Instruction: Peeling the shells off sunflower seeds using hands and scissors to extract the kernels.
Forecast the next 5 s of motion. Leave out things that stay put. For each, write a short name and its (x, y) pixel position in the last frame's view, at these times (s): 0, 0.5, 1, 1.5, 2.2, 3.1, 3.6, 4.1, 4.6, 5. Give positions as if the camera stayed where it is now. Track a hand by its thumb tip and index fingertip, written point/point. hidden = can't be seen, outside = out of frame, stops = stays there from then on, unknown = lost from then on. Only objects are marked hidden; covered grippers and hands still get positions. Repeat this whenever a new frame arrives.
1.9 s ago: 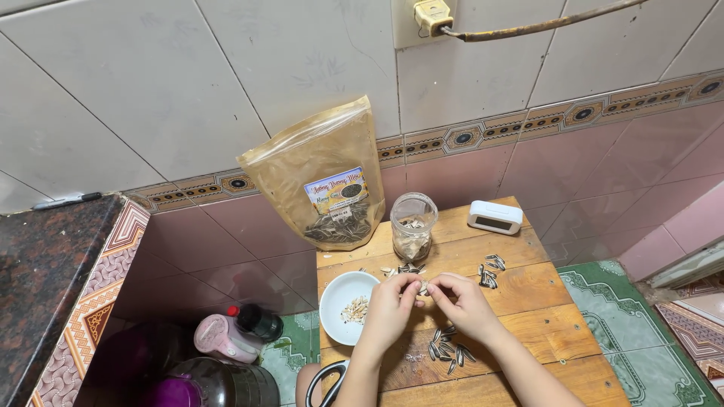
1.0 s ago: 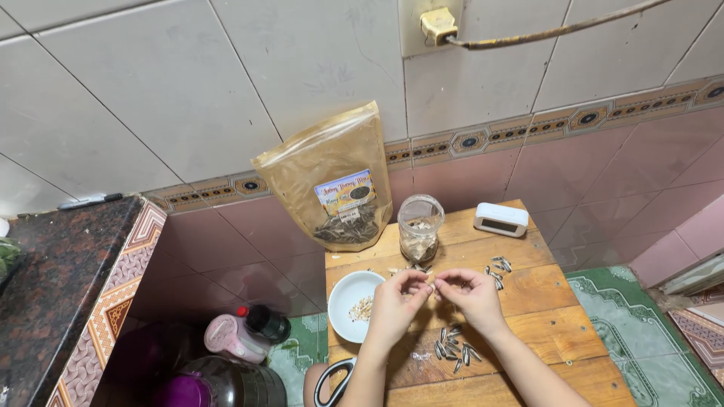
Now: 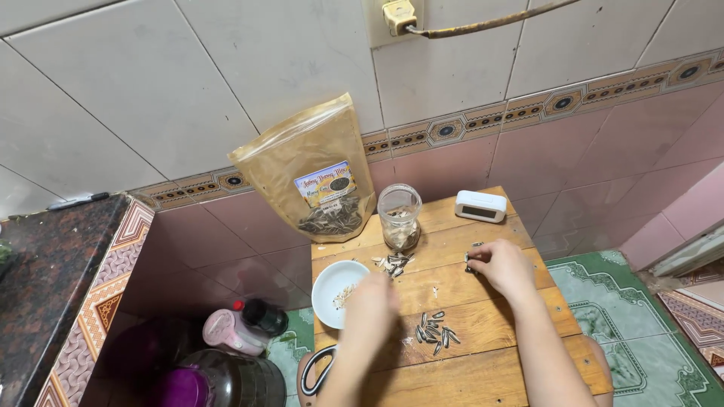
striped sunflower seed: hidden hidden (468, 252) (439, 265) (421, 271) (420, 268) hidden hidden hidden hidden
striped sunflower seed: hidden hidden hidden hidden hidden hidden hidden hidden (474, 253) (454, 260)
left hand: (389, 289)/(385, 290) (380, 282)/(376, 280) (436, 287)/(434, 284) (426, 274)/(422, 256) (422, 273)/(422, 265) (414, 269)/(416, 264) (347, 277)/(347, 274) (344, 288)/(341, 288) (385, 264)/(385, 264) (425, 272)/(419, 266)
right hand: (471, 266)/(473, 257) (468, 255)/(471, 246) (475, 253)/(474, 247) (449, 265)/(441, 259) (431, 272)/(439, 266) (428, 268)/(425, 271) (412, 263)/(410, 256) (450, 247)/(447, 241) (482, 257)/(482, 248) (471, 262)/(476, 260)

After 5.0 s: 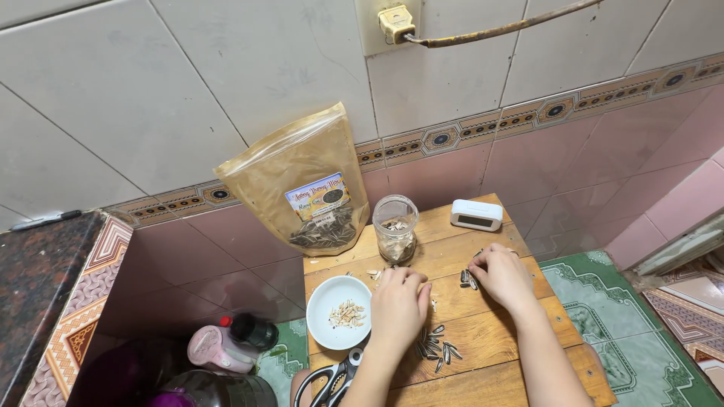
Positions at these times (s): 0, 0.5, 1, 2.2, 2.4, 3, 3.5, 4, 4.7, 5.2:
striped sunflower seed: (454, 271) (429, 282) (426, 282) (429, 279) (428, 278) (423, 276) (426, 280) (423, 288) (421, 279) (425, 276)
left hand: (427, 287)/(421, 281) (426, 287)/(427, 274) (425, 285)/(430, 276) (425, 283)/(427, 275) (421, 283)/(423, 277) (416, 281)/(417, 274) (419, 284)/(424, 276) (417, 288)/(422, 282) (417, 282)/(413, 277) (401, 272)/(399, 266)
right hand: (472, 272)/(476, 270) (437, 278)/(441, 277) (433, 282)/(440, 278) (433, 275)/(443, 275) (434, 275)/(441, 278) (436, 278)/(425, 277) (436, 280)/(430, 285) (433, 286)/(428, 292) (427, 284)/(419, 282) (431, 274)/(427, 274)

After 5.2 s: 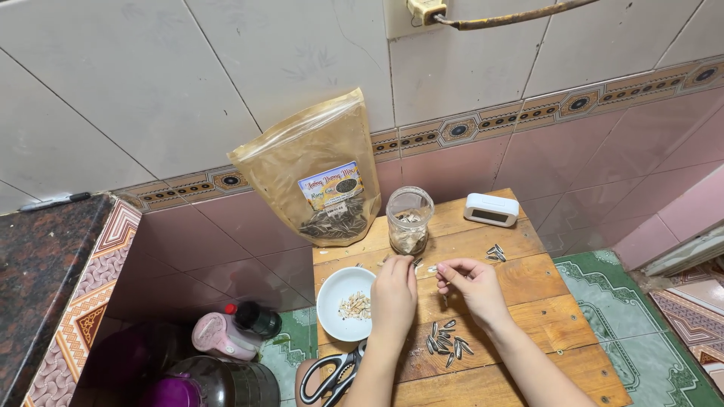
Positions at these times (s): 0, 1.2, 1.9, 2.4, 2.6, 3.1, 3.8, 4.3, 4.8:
striped sunflower seed: hidden hidden hidden hidden (467, 269) (461, 269) (433, 274) stops
left hand: (411, 266)/(409, 259) (432, 276)/(432, 278) (417, 282)/(407, 268) (420, 276)/(417, 265) (423, 277)/(420, 268) (427, 281)/(426, 274) (430, 278)/(430, 269) (438, 281)/(438, 266) (436, 279)/(434, 269)
right hand: (442, 267)/(437, 268) (440, 274)/(434, 273) (365, 293)/(370, 293) (468, 276)/(478, 272) (473, 273)/(476, 270) (466, 272)/(470, 270) (441, 274)/(431, 271) (447, 275)/(440, 281) (445, 278)/(436, 279)

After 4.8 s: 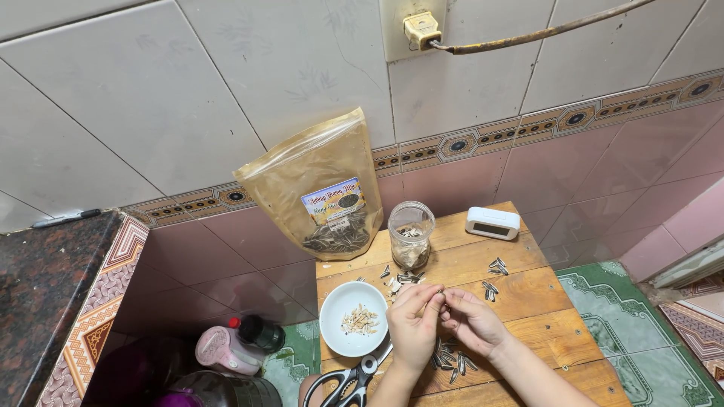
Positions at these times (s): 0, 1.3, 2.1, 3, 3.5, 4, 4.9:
left hand: (441, 296)/(439, 286) (418, 281)/(413, 272) (430, 295)/(429, 291) (377, 299)/(374, 300) (414, 294)/(412, 292) (452, 309)/(443, 276) (444, 314)/(449, 286)
right hand: (450, 295)/(442, 296) (451, 285)/(443, 294) (439, 295)/(431, 301) (430, 299)/(418, 285) (513, 278)/(511, 270) (484, 288)/(486, 282) (473, 288)/(474, 277)

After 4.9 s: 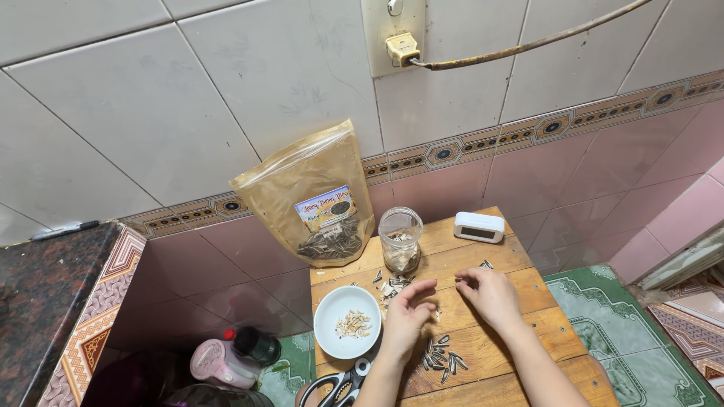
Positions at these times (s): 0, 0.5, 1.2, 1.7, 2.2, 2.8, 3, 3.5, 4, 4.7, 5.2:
striped sunflower seed: (458, 279) (454, 279) (434, 285) (432, 288) (433, 289) (434, 290) (435, 291) (437, 291) (365, 297) (349, 315) (349, 315)
left hand: (431, 311)/(435, 284) (420, 289)/(425, 267) (427, 292)/(432, 288) (428, 293)/(433, 294) (431, 295)/(435, 286) (432, 294)/(433, 287) (431, 295)/(432, 287) (432, 295)/(434, 289) (360, 295)/(363, 296) (347, 319)/(351, 311) (347, 320)/(352, 315)
right hand: (459, 286)/(459, 276) (456, 288)/(456, 275) (443, 284)/(435, 277) (436, 296)/(428, 291) (441, 292)/(436, 297) (440, 293)/(434, 298) (448, 286)/(433, 290) (441, 288)/(436, 299) (419, 286)/(414, 285) (353, 316)/(353, 309) (352, 311)/(350, 312)

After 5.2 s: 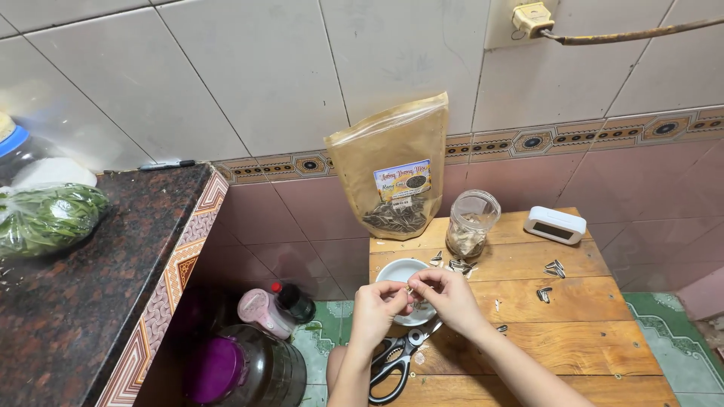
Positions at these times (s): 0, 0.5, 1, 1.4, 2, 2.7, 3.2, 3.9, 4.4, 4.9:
striped sunflower seed: hidden hidden hidden hidden hidden (518, 275) (485, 274) (483, 277) (478, 273) (476, 274)
left hand: (407, 293)/(411, 289) (409, 293)/(418, 287) (405, 291)/(413, 284) (382, 281)/(383, 277) (458, 258)/(456, 260) (500, 298)/(497, 288) (481, 282)/(485, 273) (485, 279)/(486, 273) (475, 275)/(480, 268) (475, 278)/(470, 259)
right hand: (413, 285)/(409, 286) (415, 284)/(410, 288) (414, 293)/(410, 283) (415, 292)/(413, 284) (564, 299)/(564, 290) (526, 279)/(517, 275) (487, 277)/(490, 274) (488, 276)/(490, 271) (490, 278)/(481, 273) (484, 281)/(479, 276)

